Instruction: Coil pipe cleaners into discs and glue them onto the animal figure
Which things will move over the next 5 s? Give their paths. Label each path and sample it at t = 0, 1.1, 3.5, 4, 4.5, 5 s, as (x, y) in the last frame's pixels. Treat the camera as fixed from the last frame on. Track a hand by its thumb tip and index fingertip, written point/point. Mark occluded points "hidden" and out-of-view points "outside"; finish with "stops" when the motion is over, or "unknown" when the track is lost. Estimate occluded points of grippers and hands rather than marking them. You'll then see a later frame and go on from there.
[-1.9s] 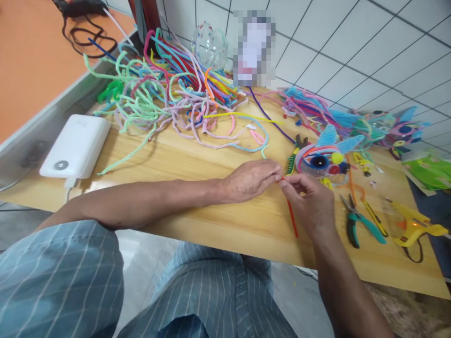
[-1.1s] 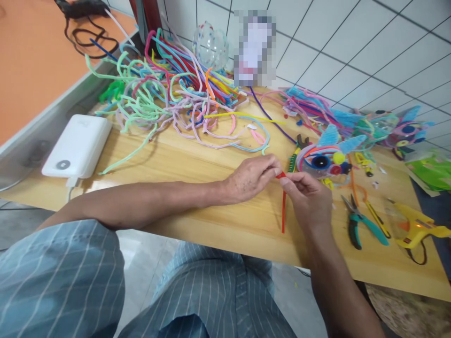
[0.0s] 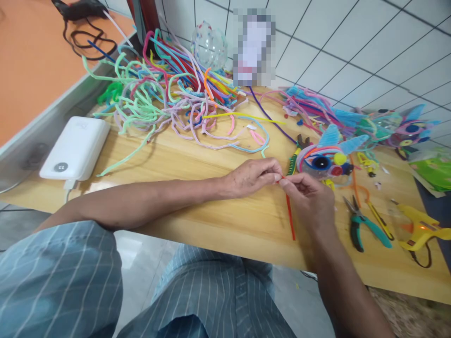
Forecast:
red pipe cleaner: (288, 202) (303, 201) (304, 175) (304, 168) (311, 178) (316, 181)
animal figure with blue ears: (326, 159) (330, 161) (318, 136) (330, 142) (330, 142) (316, 137)
left hand: (280, 178)/(276, 181) (283, 186)/(276, 188) (288, 161)/(283, 165) (303, 165)/(296, 169) (302, 169)/(294, 173) (300, 173)/(297, 177)
right hand: (281, 181)/(281, 185) (316, 178)/(342, 158) (314, 146)/(339, 126) (308, 168)/(305, 172) (310, 166)/(315, 163) (301, 157)/(322, 132)

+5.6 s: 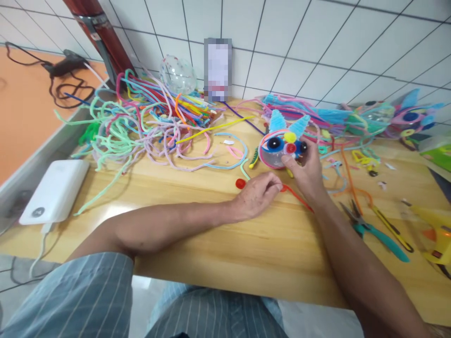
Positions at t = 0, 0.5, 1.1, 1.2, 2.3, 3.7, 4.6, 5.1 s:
red pipe cleaner: (295, 194) (294, 189) (290, 204) (287, 202) (283, 183) (283, 185) (285, 184) (289, 198)
right hand: (281, 156)/(294, 138) (299, 170)/(299, 171) (285, 183)/(282, 186) (285, 182)/(282, 185) (285, 184)/(284, 188) stops

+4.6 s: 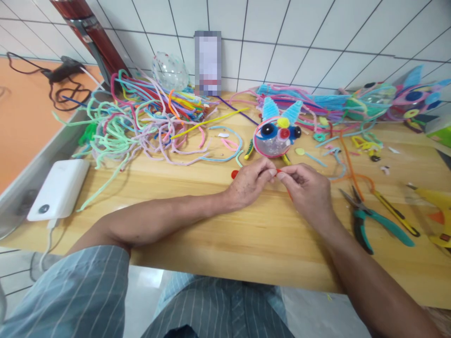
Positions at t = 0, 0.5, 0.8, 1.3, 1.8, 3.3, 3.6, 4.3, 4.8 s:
red pipe cleaner: (279, 172) (284, 186) (282, 185) (285, 189) (281, 173) stops

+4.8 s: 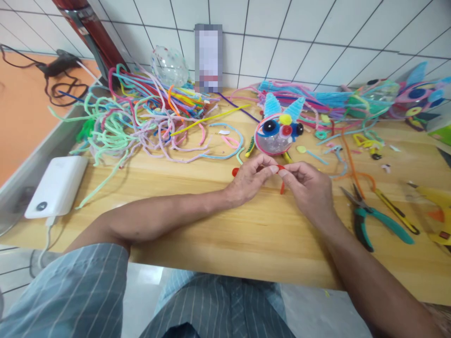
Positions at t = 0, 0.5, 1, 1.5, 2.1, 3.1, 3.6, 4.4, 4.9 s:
red pipe cleaner: (281, 168) (281, 168) (281, 171) (282, 171) (281, 170) (282, 168) (281, 170) (283, 168) (290, 166)
left hand: (279, 168)/(275, 171) (280, 168)/(275, 171) (280, 169)/(274, 173) (282, 171)/(276, 175) (283, 171)/(278, 173) (282, 169)/(276, 172) (283, 171)/(276, 175) (283, 169)/(276, 172) (286, 152)/(279, 158)
right hand: (280, 171)/(280, 175) (282, 171)/(279, 174) (281, 172)/(279, 175) (283, 172)/(281, 175) (283, 172)/(281, 176) (281, 172)/(280, 174) (283, 172)/(280, 175) (281, 171)/(280, 173) (290, 167)/(293, 170)

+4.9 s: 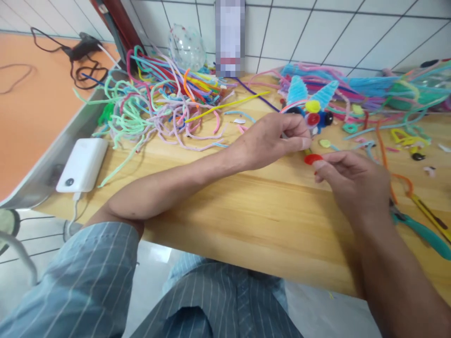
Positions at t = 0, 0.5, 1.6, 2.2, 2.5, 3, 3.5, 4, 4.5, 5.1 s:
red pipe cleaner: (313, 160) (302, 165) (303, 163) (300, 165) (302, 165) (303, 162) (302, 163) (300, 157) (305, 160) (305, 163)
left hand: (312, 142)/(302, 149) (297, 164)/(296, 168) (302, 160)/(295, 166) (302, 160)/(295, 166) (304, 161)/(298, 165) (303, 162)/(295, 168) (302, 160)/(295, 165) (297, 153)/(290, 160) (302, 159)/(293, 165) (304, 160)/(294, 166)
right hand: (313, 161)/(316, 164) (298, 168)/(300, 170) (301, 165)/(301, 167) (300, 167)/(300, 170) (302, 166)/(303, 170) (301, 166)/(299, 166) (302, 164)/(300, 170) (295, 165)/(306, 159) (306, 162)/(315, 151) (308, 166)/(306, 151)

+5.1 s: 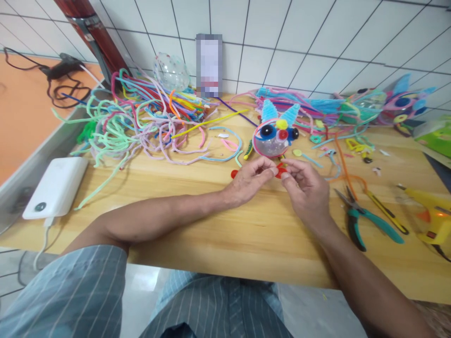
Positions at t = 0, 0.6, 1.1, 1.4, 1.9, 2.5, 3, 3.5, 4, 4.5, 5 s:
left hand: (279, 170)/(272, 174) (282, 169)/(274, 174) (282, 170)/(275, 174) (283, 172)/(276, 175) (282, 170)/(275, 175) (285, 167)/(279, 173) (292, 172)/(278, 177) (283, 171)/(276, 176) stops
right hand: (283, 174)/(281, 161) (282, 175)/(279, 166) (282, 176)/(280, 164) (282, 176)/(281, 169) (282, 175)/(278, 172) (286, 172)/(284, 168) (284, 175)/(281, 169) (282, 176)/(283, 170) (281, 175)/(279, 172) (280, 175)/(287, 165) (282, 174)/(288, 166)

